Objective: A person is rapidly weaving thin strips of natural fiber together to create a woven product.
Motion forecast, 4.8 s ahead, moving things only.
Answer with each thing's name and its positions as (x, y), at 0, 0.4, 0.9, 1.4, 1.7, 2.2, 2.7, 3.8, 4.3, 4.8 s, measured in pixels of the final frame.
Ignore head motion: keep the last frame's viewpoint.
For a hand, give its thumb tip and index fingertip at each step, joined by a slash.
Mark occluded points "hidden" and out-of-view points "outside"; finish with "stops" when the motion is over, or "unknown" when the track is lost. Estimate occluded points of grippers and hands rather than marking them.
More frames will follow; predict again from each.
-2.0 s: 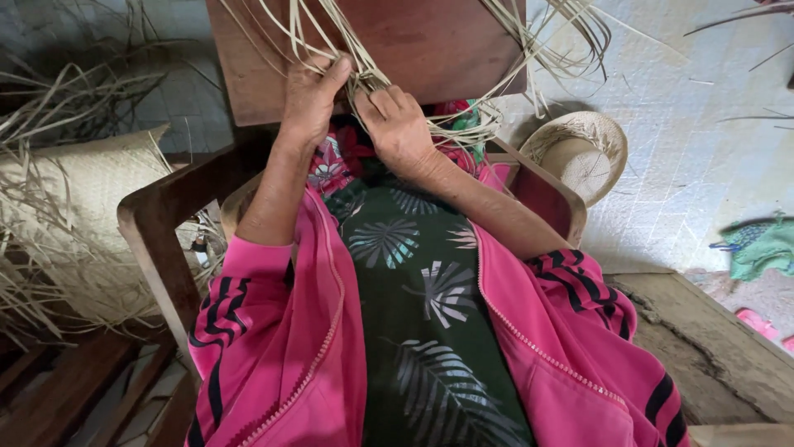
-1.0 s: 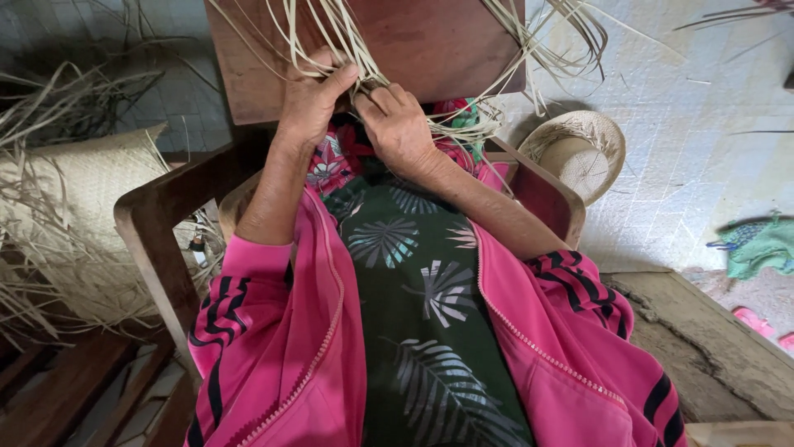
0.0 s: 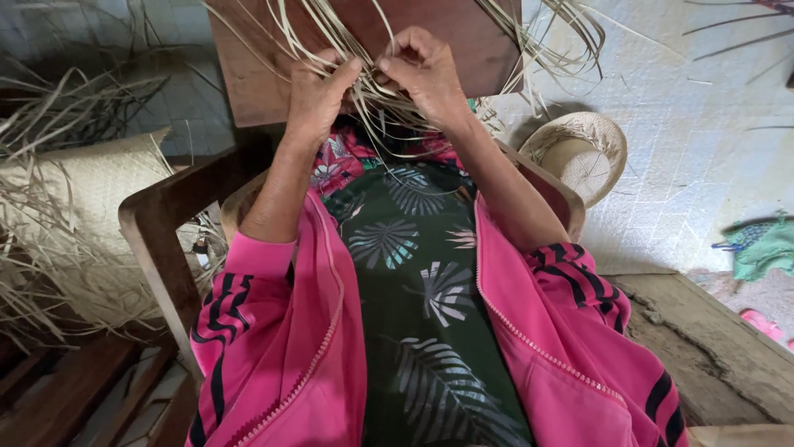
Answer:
bundle of partly woven straw strips: (366, 75) (371, 77) (370, 77) (371, 73) (371, 73) (371, 78) (363, 73) (372, 88) (388, 123) (379, 53)
left hand: (361, 59)/(356, 77) (367, 78)/(368, 66) (365, 74)/(369, 70) (362, 73)/(367, 70) (361, 58)/(355, 85) (365, 63)/(364, 74) (360, 56)/(344, 90) (351, 83)/(362, 101) outside outside
right hand: (377, 62)/(387, 61) (380, 55)/(390, 61) (379, 79)/(384, 71) (383, 65)/(386, 64) (385, 69)/(384, 66) (386, 95)/(385, 96) (402, 62)/(392, 53) (380, 102)/(381, 84) (401, 139)/(404, 124) (388, 87)/(390, 95)

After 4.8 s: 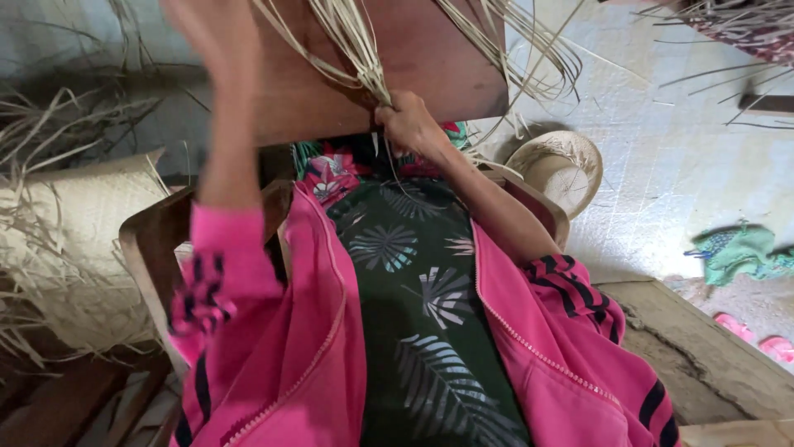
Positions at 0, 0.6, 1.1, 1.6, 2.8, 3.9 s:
bundle of partly woven straw strips: (373, 82) (360, 94) (371, 91) (353, 85) (348, 82) (363, 92)
left hand: outside (359, 83)/(355, 87) (365, 86)/(360, 97) (352, 83)/(337, 89) (351, 80)/(339, 85) (343, 86)/(351, 94)
right hand: (382, 113)/(384, 120) (371, 114)/(372, 113) (456, 162)/(460, 176) (527, 145)/(507, 142) (521, 128)/(489, 121) (388, 187)/(407, 192)

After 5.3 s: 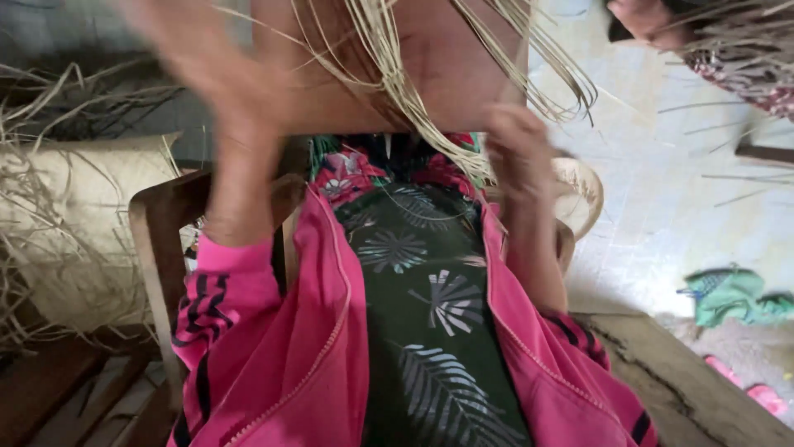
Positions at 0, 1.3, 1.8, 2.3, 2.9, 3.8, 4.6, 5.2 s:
bundle of partly woven straw strips: (395, 82) (395, 82) (395, 82) (395, 82) (395, 82) (397, 81) (377, 108) (368, 106)
single pale straw strip: hidden (385, 90) (403, 105) (399, 123) (400, 119) (377, 84) (403, 84) hidden
left hand: (327, 22)/outside (255, 87)/(245, 73) (385, 99)/(386, 107) (372, 110)/(368, 122) (391, 123)/(384, 127) (351, 95)/(355, 97) (362, 102)/(364, 107) (364, 108)/(362, 116)
right hand: (491, 117)/(502, 124) (457, 103)/(459, 98) (430, 99)/(426, 103) (462, 104)/(460, 103) (411, 133)/(400, 128) (410, 115)/(411, 94) (385, 143)/(380, 131) (376, 96)/(372, 99)

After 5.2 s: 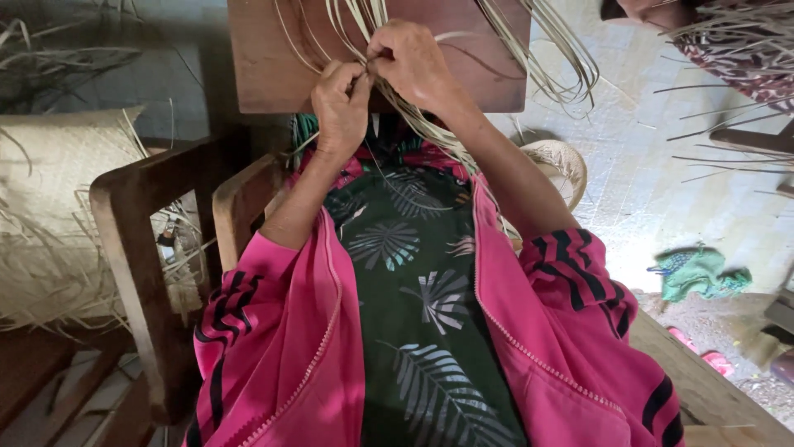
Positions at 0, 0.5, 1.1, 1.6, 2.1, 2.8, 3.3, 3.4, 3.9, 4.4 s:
bundle of partly woven straw strips: (373, 72) (377, 72) (373, 71) (381, 73) (392, 75) (389, 75) (386, 68) (386, 68) (380, 73) (385, 75)
right hand: (380, 61)/(376, 64) (384, 83)/(383, 75) (379, 71)/(367, 64) (387, 91)/(388, 98) (406, 95)/(406, 92) (399, 99)/(396, 110) (397, 70)/(378, 62) (396, 69)/(377, 59) (380, 67)/(376, 62) (391, 81)/(398, 86)

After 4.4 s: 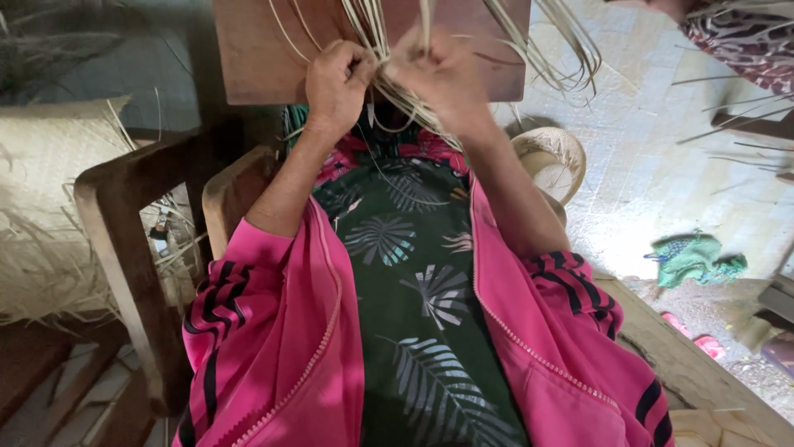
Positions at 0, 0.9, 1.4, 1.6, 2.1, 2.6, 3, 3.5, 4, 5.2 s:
left hand: (368, 62)/(369, 71) (363, 69)/(360, 73) (376, 67)/(364, 71) (374, 66)/(369, 70) (365, 49)/(367, 71) (373, 74)/(364, 55) (370, 72)/(374, 67) (374, 67)/(375, 68) (370, 67)/(350, 79) (375, 75)/(363, 77)
right hand: (385, 71)/(392, 76) (381, 82)/(379, 90) (384, 55)/(370, 41) (384, 53)/(374, 43) (384, 62)/(382, 58) (379, 72)/(367, 51) (381, 65)/(385, 65) (381, 85)/(384, 83) (375, 49)/(394, 59) (372, 81)/(368, 62)

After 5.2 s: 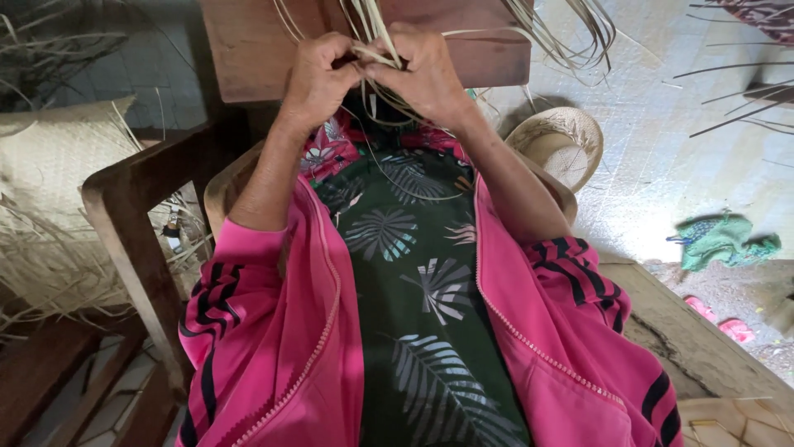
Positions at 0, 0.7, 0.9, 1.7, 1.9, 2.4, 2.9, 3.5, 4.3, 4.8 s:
left hand: (370, 64)/(357, 66) (371, 65)/(374, 63) (362, 72)/(373, 60) (375, 63)/(381, 59) (369, 65)/(376, 50) (371, 54)/(352, 72) (363, 50)/(366, 67) (374, 61)/(375, 57) (364, 54)/(372, 60) (373, 52)/(369, 61)
right hand: (364, 72)/(357, 52) (389, 69)/(400, 81) (390, 74)/(395, 62) (387, 64)/(387, 80) (385, 85)/(389, 101) (388, 48)/(369, 43) (388, 47)/(393, 54) (406, 80)/(422, 89) (396, 62)/(379, 64) (383, 54)/(387, 54)

